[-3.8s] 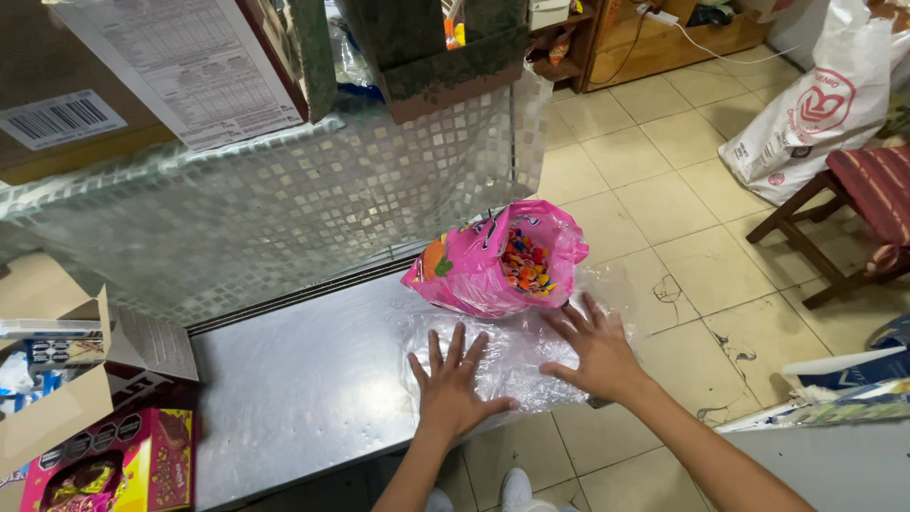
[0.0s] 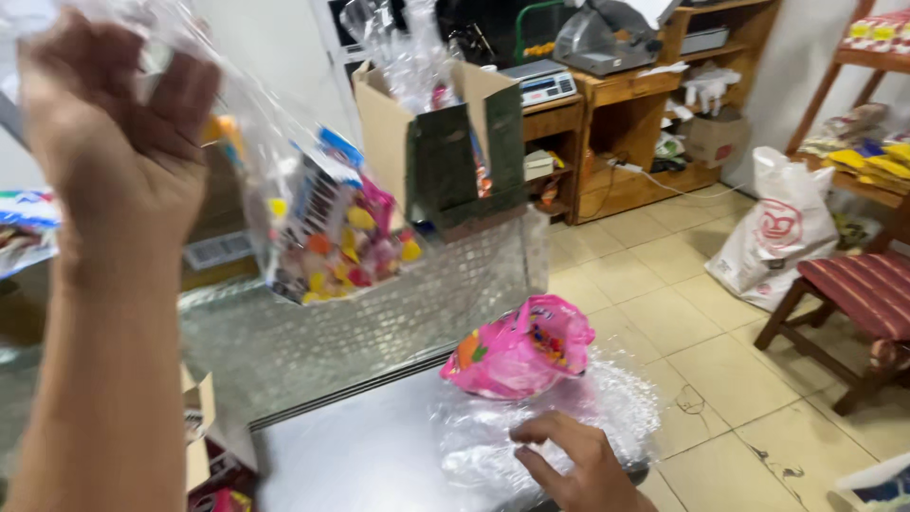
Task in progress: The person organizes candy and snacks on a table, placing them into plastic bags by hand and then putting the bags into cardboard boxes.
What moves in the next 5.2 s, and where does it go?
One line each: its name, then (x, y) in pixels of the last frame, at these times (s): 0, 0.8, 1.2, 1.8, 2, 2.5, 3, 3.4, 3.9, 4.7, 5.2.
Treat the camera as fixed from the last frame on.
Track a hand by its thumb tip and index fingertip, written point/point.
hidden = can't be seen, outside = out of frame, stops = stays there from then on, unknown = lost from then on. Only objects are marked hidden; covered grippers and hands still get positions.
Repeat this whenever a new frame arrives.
clear plastic candy bag: (306, 199) (326, 477) (332, 453) (335, 451) (344, 451) (357, 452) (336, 469) (316, 485) (307, 487) (331, 498) (326, 494)
white and blue snack bar: (316, 202) (337, 470) hidden hidden hidden hidden hidden hidden hidden hidden hidden
left hand: (79, 44)/(114, 39) (317, 439)/(308, 420) (348, 470)/(325, 457) (333, 469)/(315, 456) (340, 473)/(327, 460) (337, 477)/(351, 451) (319, 473)/(340, 473) (321, 473)/(329, 475) (301, 435)/(311, 428) (351, 468)/(340, 479) (328, 468)/(332, 466)
right hand: (516, 461)/(513, 438) (335, 488)/(335, 459) (342, 455)/(338, 454) (352, 446)/(356, 450) (364, 433)/(364, 444) (373, 442)/(381, 430) (357, 441)/(371, 422) (329, 466)/(333, 436) (333, 470)/(309, 437) (360, 475)/(344, 452) (355, 476)/(358, 452)

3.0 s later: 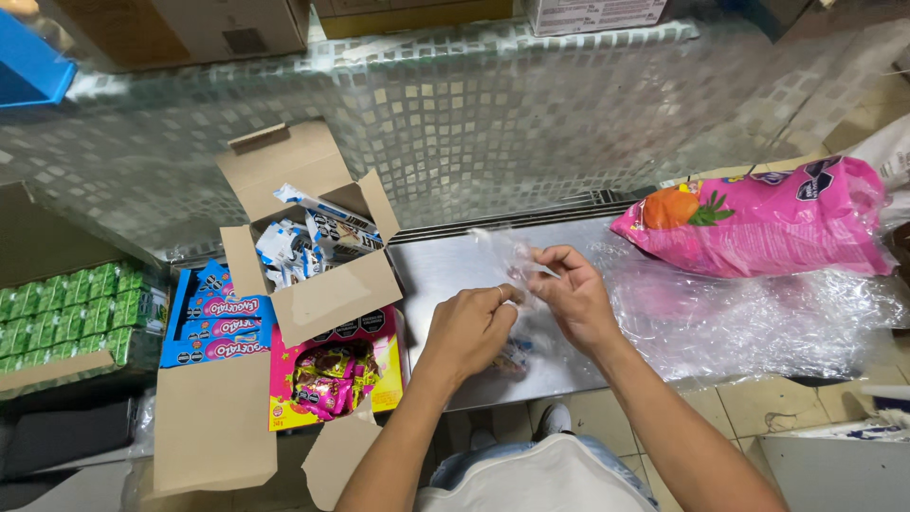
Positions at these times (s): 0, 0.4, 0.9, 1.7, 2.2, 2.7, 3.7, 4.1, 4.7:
clear plastic candy bag: (512, 313) (497, 327) (496, 330) (496, 338) (493, 334) (503, 325) (492, 312) (490, 325) (502, 327)
left hand: (509, 317)/(520, 319) (513, 318)/(509, 319) (492, 272)/(497, 266) (527, 315)/(510, 322) (503, 310)/(511, 309) (500, 313)/(496, 290) (509, 290)/(465, 237) (506, 304)/(484, 236) (482, 321)/(497, 292)
right hand: (532, 287)/(545, 268) (509, 309)/(517, 279) (520, 316)/(500, 276) (524, 321)/(509, 294) (519, 320)/(520, 296) (555, 287)/(569, 268) (513, 309)/(495, 298) (502, 327)/(502, 331) (550, 290)/(546, 300)

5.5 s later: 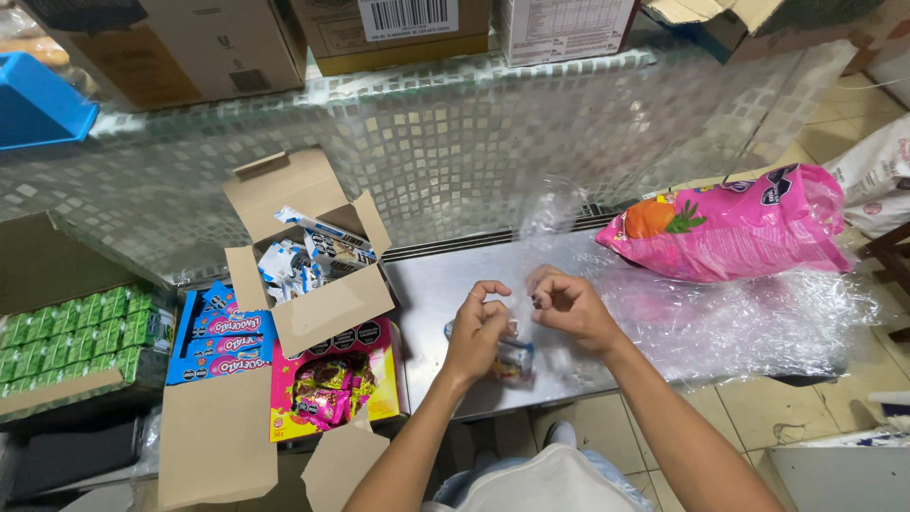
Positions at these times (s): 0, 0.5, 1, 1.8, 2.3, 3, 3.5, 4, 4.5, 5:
clear plastic candy bag: (515, 330) (489, 335) (488, 336) (495, 343) (489, 340) (485, 328) (483, 331) (485, 337) (508, 318) (506, 301)
white and blue snack bar: hidden hidden hidden hidden hidden hidden (482, 333) (482, 340) (501, 328) (476, 301)
left hand: (508, 329)/(510, 302) (492, 297)/(501, 305) (486, 288)/(495, 303) (499, 297)/(508, 301) (509, 303)/(500, 298) (494, 328)/(473, 329) (480, 302)/(462, 318) (490, 303)/(472, 316) (499, 283)/(504, 281) (596, 308)/(604, 316)
right hand: (531, 324)/(547, 318) (514, 334)/(526, 329) (500, 314)/(525, 300) (516, 294)/(511, 286) (515, 302)/(524, 269) (507, 315)/(521, 297) (532, 321)/(504, 320) (517, 345)/(510, 337) (576, 294)/(589, 252) (597, 325)/(598, 314)

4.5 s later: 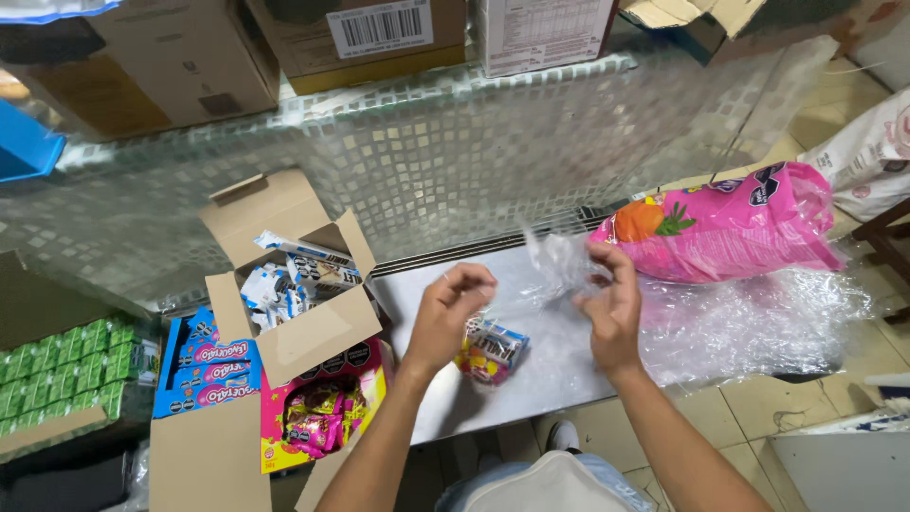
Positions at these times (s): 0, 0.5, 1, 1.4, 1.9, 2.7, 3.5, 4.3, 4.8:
clear plastic candy bag: (500, 330) (476, 326) (480, 343) (491, 329) (469, 369) (489, 357) (516, 347) (524, 354) (518, 346)
round swirl lollipop: hidden hidden hidden (504, 274) (462, 284) (448, 306) (448, 306) (448, 306) (463, 314)
white and blue snack bar: (493, 340) (468, 313) (491, 313) (468, 309) (462, 316) (448, 330) stops
left hand: (489, 296)/(494, 292) (590, 315)/(598, 322) (629, 309)/(633, 309) (528, 337)/(512, 285) (477, 368)/(482, 330) (472, 380)/(475, 377) (446, 379)/(458, 347) (588, 441)/(594, 431) (457, 350)/(428, 328)
right hand: (568, 303)/(580, 259) (591, 331)/(592, 320) (629, 316)/(625, 317) (624, 285)/(617, 284) (590, 273)/(588, 272) (621, 312)/(624, 311) (626, 425)/(614, 428) (554, 409)/(531, 361) (477, 365)/(499, 332)

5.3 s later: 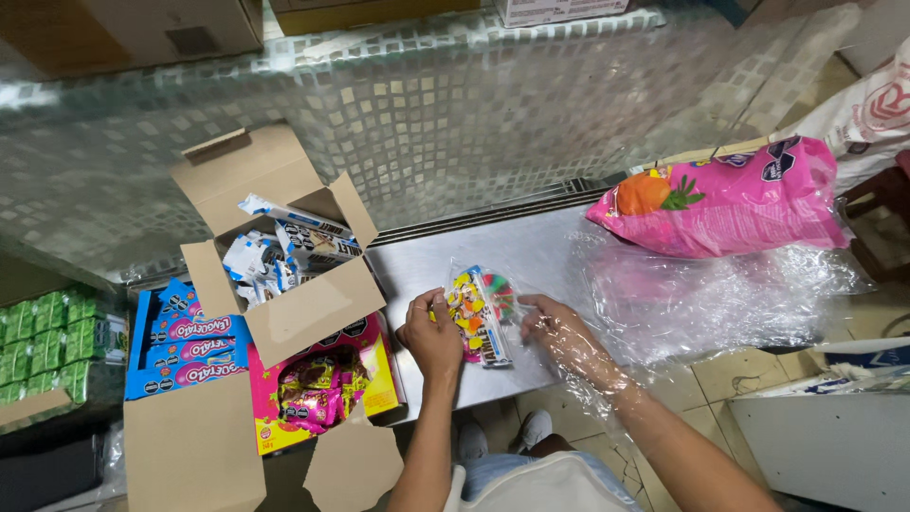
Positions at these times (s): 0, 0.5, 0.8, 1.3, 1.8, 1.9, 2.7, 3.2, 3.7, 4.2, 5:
clear plastic candy bag: (519, 327) (522, 322) (512, 307) (492, 306) (492, 306) (492, 306) (492, 306) (492, 306) (492, 306) (514, 329) (476, 326)
round swirl lollipop: (499, 294) (631, 341) (809, 396) (585, 486) outside outside hidden hidden hidden hidden hidden
white and blue snack bar: (482, 320) (482, 320) (482, 320) (482, 320) (482, 320) (482, 320) (482, 320) (482, 320) (482, 320) (482, 320) (456, 314)
left hand: (439, 306)/(443, 300) (454, 298)/(433, 284) (565, 337)/(550, 324) (519, 384)/(491, 346) (170, 362)/(228, 327) (59, 286)/(106, 258) outside outside (433, 362)/(424, 343) (585, 436)/(566, 405) (500, 362)/(461, 327)
right hand: (533, 329)/(516, 310) (659, 377)/(635, 350) (787, 399)/(776, 383) (643, 432)/(621, 404) (401, 330)/(366, 322) (338, 224)/(309, 203) outside (89, 21)/outside unknown

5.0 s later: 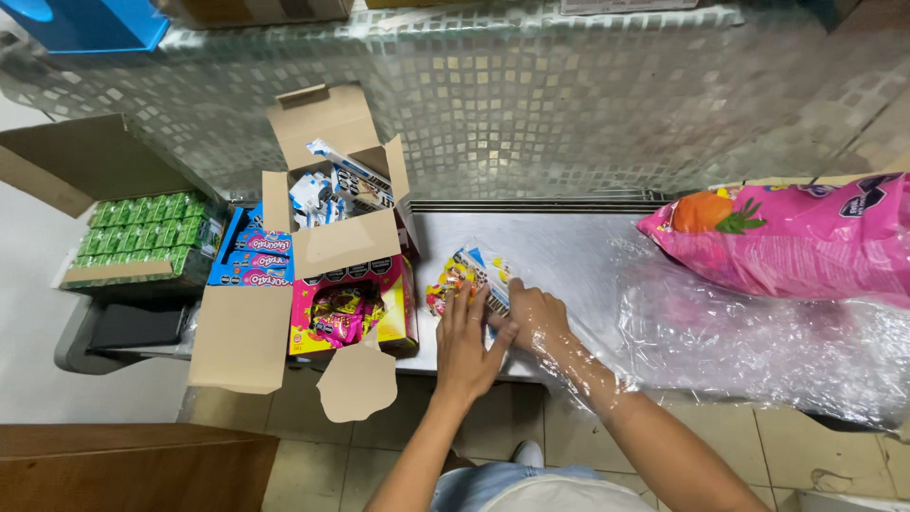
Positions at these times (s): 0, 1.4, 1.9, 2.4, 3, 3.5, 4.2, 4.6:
clear plastic candy bag: (512, 306) (498, 302) (515, 306) (509, 302) (503, 305) (483, 312) stops
white and blue snack bar: (486, 280) (353, 185) stops
blue Lenguetazo candy bar: hidden (477, 293) (477, 293) (492, 284) (638, 408) (289, 340) (246, 274) (252, 274)
left hand: (517, 336)/(490, 296) (497, 335)/(483, 304) (479, 319)/(467, 293) (483, 312)/(477, 282) (480, 318)/(483, 297) (293, 349)/(307, 360) (242, 291)/(270, 279) (310, 346)/(326, 343)
right hand: (495, 325)/(512, 297) (394, 240)/(403, 199) (595, 402)/(574, 375) (501, 316)/(523, 323) (723, 411)/(710, 436) (356, 358)/(369, 374) (375, 382)/(380, 375) (578, 449)/(581, 468)

